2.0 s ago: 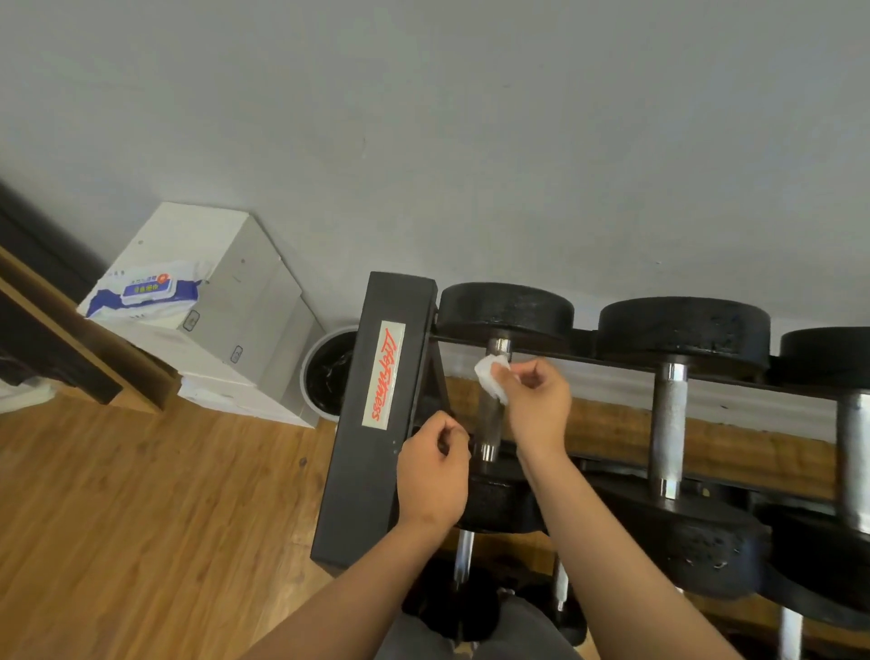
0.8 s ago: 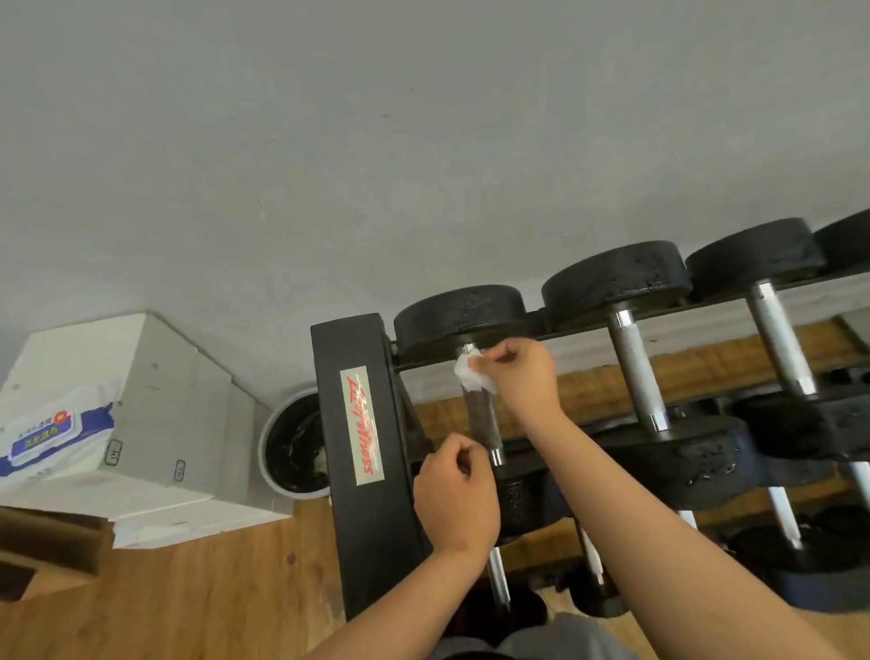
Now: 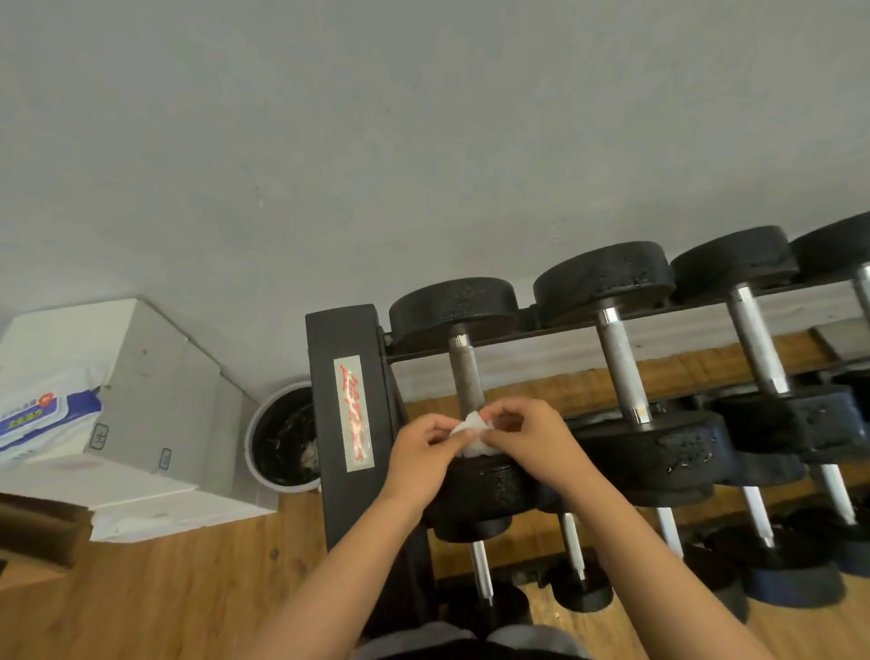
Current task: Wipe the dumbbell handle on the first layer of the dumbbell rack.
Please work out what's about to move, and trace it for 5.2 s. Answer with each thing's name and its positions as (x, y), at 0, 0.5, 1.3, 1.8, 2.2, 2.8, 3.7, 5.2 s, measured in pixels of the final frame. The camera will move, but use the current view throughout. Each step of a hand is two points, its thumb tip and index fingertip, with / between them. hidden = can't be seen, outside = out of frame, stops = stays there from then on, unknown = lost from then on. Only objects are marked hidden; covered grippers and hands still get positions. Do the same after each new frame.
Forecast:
white wet wipe: (472, 433) (475, 437) (470, 439) (473, 436) (476, 441) (472, 434) (482, 432) (480, 408)
left hand: (471, 431)/(467, 427) (457, 433)/(453, 432) (474, 448)/(465, 439) (465, 427)/(460, 417) (481, 452)/(461, 443) (473, 436)/(462, 438) (485, 434)/(467, 440) (478, 400)/(464, 403)
right hand: (478, 432)/(476, 421) (519, 414)/(511, 433) stops

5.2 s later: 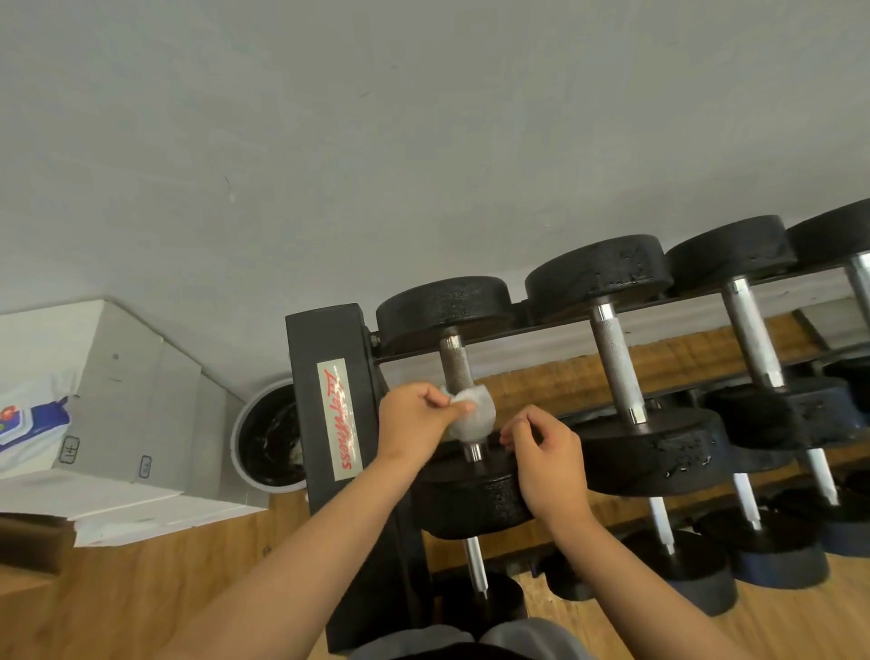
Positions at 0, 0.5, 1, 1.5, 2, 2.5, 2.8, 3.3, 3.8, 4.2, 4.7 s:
white wet wipe: (472, 412) (455, 370) (458, 356) (446, 356) (449, 357) (453, 358) (468, 396) (448, 434) (528, 499) (613, 460) (704, 416)
left hand: (470, 403)/(455, 408) (451, 369)/(448, 372) (452, 349)/(442, 360) (439, 350)/(433, 346) (442, 348)/(437, 344) (450, 348)/(447, 359) (470, 393)/(454, 404) (448, 440)/(435, 439) (529, 526)/(539, 528) (612, 484)/(616, 460) (739, 492)/(722, 456)
right hand: (517, 423)/(504, 443) (519, 425)/(503, 443) (516, 425)/(500, 443) (517, 423)/(502, 445) (517, 424)/(504, 446) (517, 422)/(506, 443) (516, 422)/(505, 443) (515, 432)/(502, 439) (662, 442)/(658, 441) (730, 417)/(705, 397) (718, 422)/(695, 410)

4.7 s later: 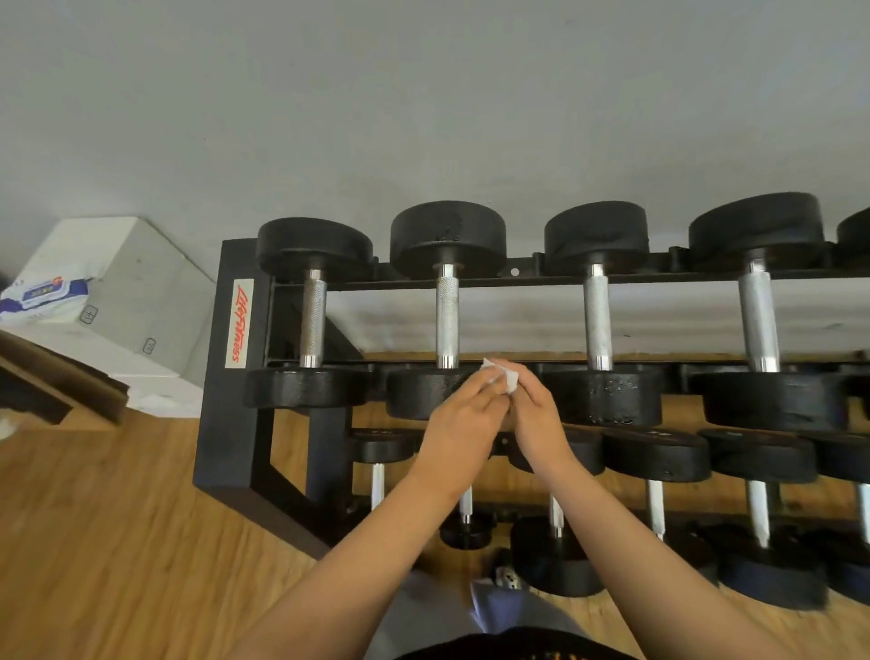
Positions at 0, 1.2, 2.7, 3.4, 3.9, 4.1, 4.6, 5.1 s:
white wet wipe: (502, 376) (396, 287) (388, 236) (444, 278) (440, 282) (439, 283) (445, 284) (438, 280)
left hand: (503, 442)/(511, 414) (390, 303)/(396, 280) (389, 251)/(397, 250) (445, 279)/(441, 275) (444, 279)/(441, 272) (439, 283)/(437, 281) (444, 282)/(441, 273) (438, 274)/(437, 272)
right hand: (506, 381)/(485, 365) (471, 347)/(460, 351) (476, 352)/(463, 365) (475, 350)/(461, 363) (474, 350)/(461, 367) (477, 353)/(461, 367) (478, 358)/(462, 370) (476, 350)/(462, 370)

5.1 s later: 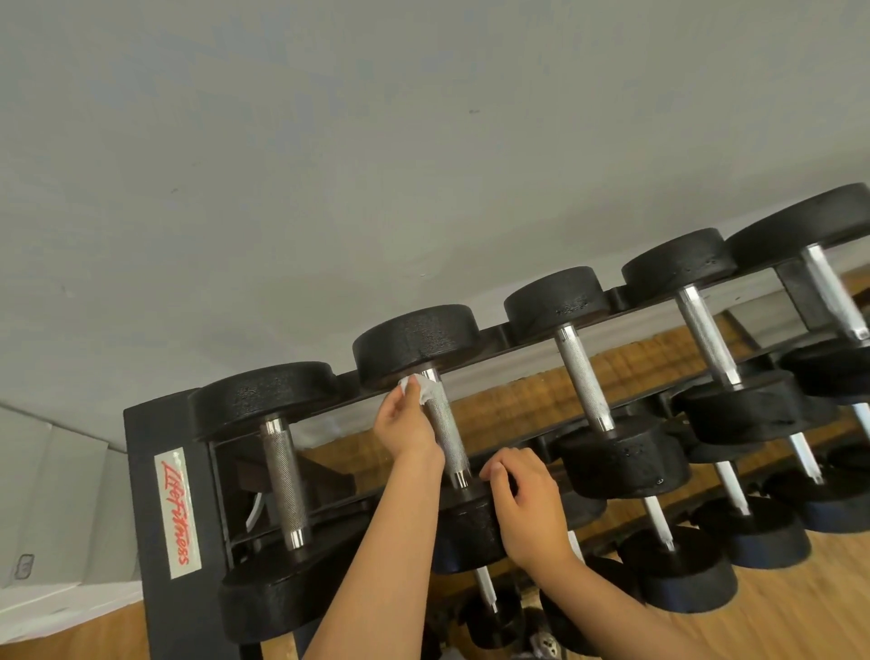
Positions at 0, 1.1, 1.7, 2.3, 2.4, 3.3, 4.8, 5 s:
white wet wipe: (419, 388) (431, 390) (429, 392) (426, 409) (426, 411) (428, 417) (449, 473) (456, 475)
left hand: (416, 381)/(416, 380) (429, 383)/(418, 379) (423, 380)/(423, 384) (427, 400)/(431, 408) (421, 397)/(426, 404) (425, 413)/(426, 428) (450, 475)/(443, 480) (456, 470)/(451, 472)

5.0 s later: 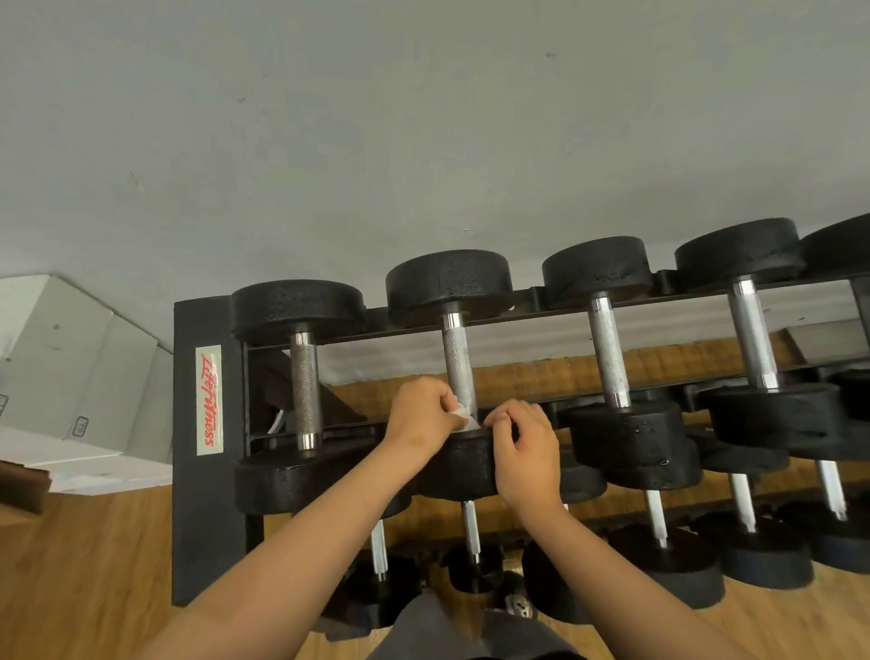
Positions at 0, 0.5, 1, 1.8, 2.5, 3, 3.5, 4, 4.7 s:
white wet wipe: (462, 416) (462, 390) (462, 352) (458, 333) (459, 370) (458, 331) (469, 329) (467, 344) (460, 340)
left hand: (463, 413)/(458, 413) (466, 383)/(458, 386) (461, 338)/(455, 339) (462, 327)/(458, 326) (447, 384)/(461, 386) (447, 400)/(462, 411) stops
right hand: (501, 413)/(483, 428) (500, 415)/(486, 430) (504, 414)/(489, 429) (502, 412)/(487, 428) (461, 370)/(471, 367) (463, 323)/(463, 323) (471, 320)/(468, 322) (470, 338)/(460, 342) (473, 330)/(464, 336)

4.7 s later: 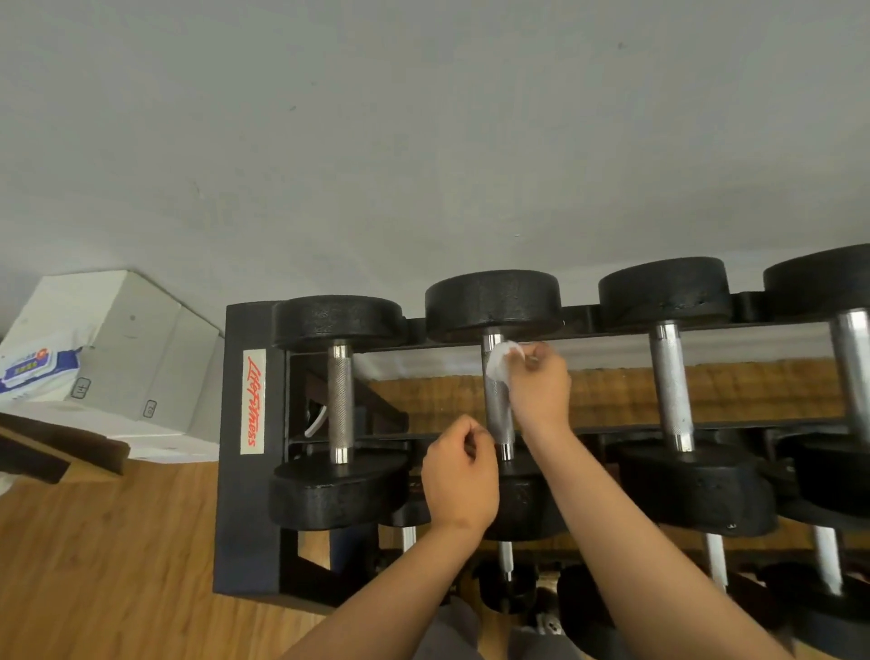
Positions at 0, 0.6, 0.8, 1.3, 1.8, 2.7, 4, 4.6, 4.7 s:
white wet wipe: (502, 362) (512, 358) (513, 354) (512, 361) (509, 351) (512, 370) (519, 363) (519, 388) (520, 390)
right hand: (515, 352)/(506, 357) (505, 343)/(502, 353) (502, 342)/(500, 347) (508, 352)/(503, 367) (512, 334)/(508, 357) (516, 365)/(507, 380) (519, 355)/(509, 356) (520, 381)/(514, 380) (523, 385)/(515, 385)

